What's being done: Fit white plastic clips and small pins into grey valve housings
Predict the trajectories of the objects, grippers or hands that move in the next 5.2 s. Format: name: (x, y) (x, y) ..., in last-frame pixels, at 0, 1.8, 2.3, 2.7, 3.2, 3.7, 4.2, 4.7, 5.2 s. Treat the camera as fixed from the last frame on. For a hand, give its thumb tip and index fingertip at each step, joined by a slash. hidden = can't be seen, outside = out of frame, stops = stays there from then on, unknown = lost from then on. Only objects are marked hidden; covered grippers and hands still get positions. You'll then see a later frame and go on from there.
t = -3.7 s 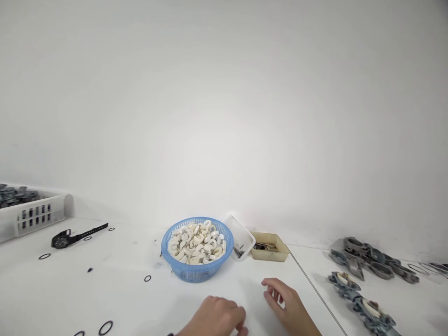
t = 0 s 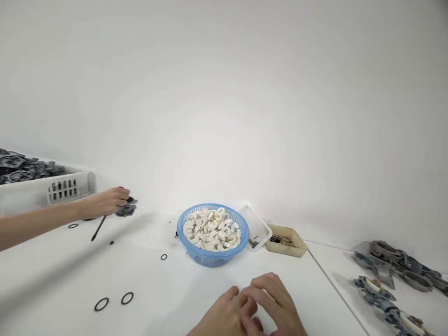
grey valve housing: (127, 207) (134, 234) (134, 235) (179, 302) (269, 335) outside (240, 335) (240, 317) (231, 326)
left hand: (255, 313)/(249, 324) (134, 231)/(135, 222) (139, 236)/(137, 228) (176, 276)/(155, 284) (246, 306)/(238, 328) (242, 318)/(235, 315) outside/(246, 317) (247, 335)/(254, 302) unknown

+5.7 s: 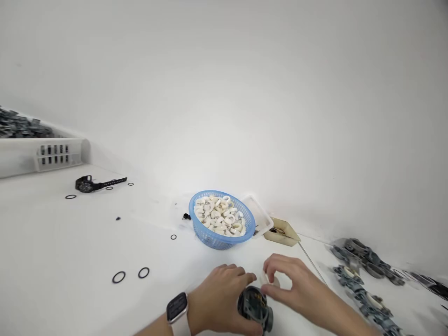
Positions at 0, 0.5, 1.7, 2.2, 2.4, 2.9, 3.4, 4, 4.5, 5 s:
grey valve housing: (255, 309) (254, 299) (255, 298) (254, 297) (254, 299) (254, 301) (255, 305) stops
white plastic clip: (267, 279) (254, 290) (253, 295) stops
small metal pin: hidden hidden hidden hidden hidden hidden (267, 245) (262, 291) stops
left hand: outside/(257, 285) (264, 334)/(254, 296) (251, 310)/(258, 289) (251, 306)/(257, 289) (252, 310)/(256, 289) (259, 325)/(256, 289) (257, 319)/(259, 294) (253, 317)/(259, 294) (258, 314)/(265, 295) (258, 315)/(263, 296)
right hand: (264, 281)/(273, 284) (249, 286)/(259, 289) unknown

